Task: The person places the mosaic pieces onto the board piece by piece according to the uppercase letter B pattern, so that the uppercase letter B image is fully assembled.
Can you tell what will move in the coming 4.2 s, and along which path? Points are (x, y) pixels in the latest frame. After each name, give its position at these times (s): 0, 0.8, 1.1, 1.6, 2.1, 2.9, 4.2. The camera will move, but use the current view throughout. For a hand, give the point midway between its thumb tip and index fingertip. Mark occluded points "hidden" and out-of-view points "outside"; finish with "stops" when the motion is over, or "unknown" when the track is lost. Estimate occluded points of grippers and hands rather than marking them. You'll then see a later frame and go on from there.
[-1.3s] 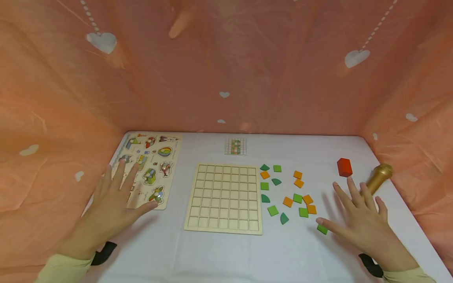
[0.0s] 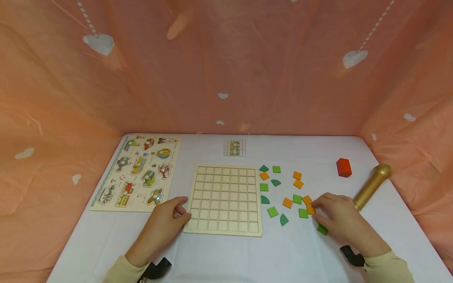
orange square tile: (311, 209) (307, 202) (274, 185) (223, 180) (216, 178) stops
right hand: (309, 213) (306, 206) (272, 188) (224, 180) (216, 179) (217, 179) (274, 169)

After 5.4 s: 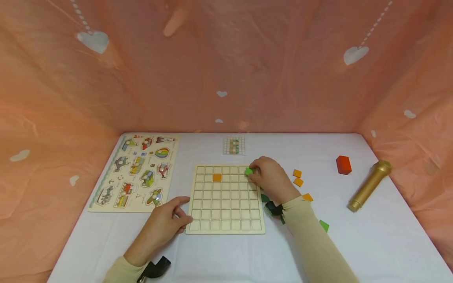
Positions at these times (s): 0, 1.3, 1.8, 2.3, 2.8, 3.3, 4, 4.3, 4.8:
light green square tile: (248, 171) (225, 177) stops
teal quarter-circle tile: (276, 181) (276, 181) (276, 181) (276, 181) (276, 181) (277, 181) (275, 180) (256, 176) (236, 175)
right hand: (246, 173) (223, 178) (223, 178) (241, 173) (275, 180) (273, 184) (272, 182) (254, 178) (232, 177)

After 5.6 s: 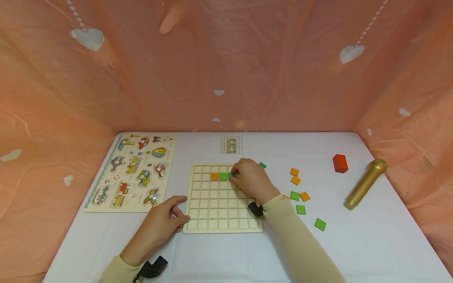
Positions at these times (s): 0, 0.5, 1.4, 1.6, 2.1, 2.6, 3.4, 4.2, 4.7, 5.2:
orange square tile: (294, 171) (294, 171) (294, 171) (294, 171) (294, 171) (295, 172) (293, 171) (237, 182) (232, 184) (231, 184)
right hand: (229, 177) (229, 178) (241, 174) (260, 171) (294, 168) (294, 171) (293, 172) (237, 183) (231, 185) (230, 186)

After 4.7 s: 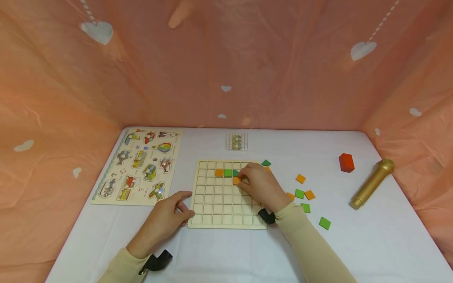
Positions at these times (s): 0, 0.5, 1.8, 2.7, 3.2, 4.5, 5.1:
right hand: (235, 182) (234, 183) (234, 182) (241, 177) (255, 170) (262, 163) (258, 166)

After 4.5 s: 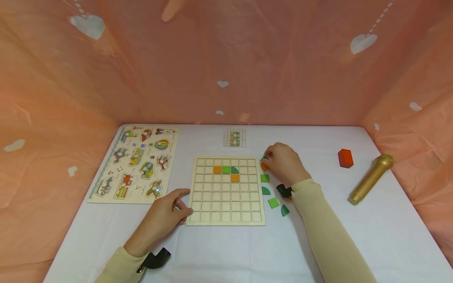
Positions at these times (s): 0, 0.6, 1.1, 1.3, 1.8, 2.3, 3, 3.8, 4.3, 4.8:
teal quarter-circle tile: (265, 159) (262, 161) (241, 180) (237, 184) (235, 185) stops
right hand: (261, 160) (256, 163) (235, 184) (231, 187) (230, 188) (233, 187) (233, 186) (283, 184) (296, 192) (295, 188)

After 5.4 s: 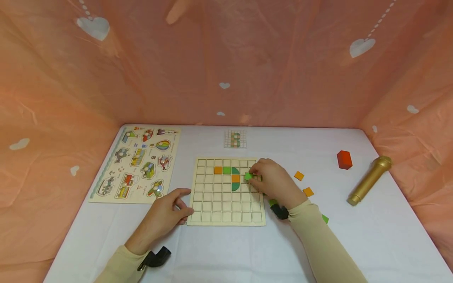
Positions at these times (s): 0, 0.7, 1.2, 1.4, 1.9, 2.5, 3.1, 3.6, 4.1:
light green square tile: (248, 176) (226, 185) stops
light green square tile: (266, 179) (266, 179) (266, 179) (266, 179) (266, 179) (266, 179) (265, 179) (266, 178) (253, 178)
right hand: (247, 179) (225, 188) (226, 189) (226, 189) (227, 189) (260, 178) (264, 181) (265, 180) (253, 180)

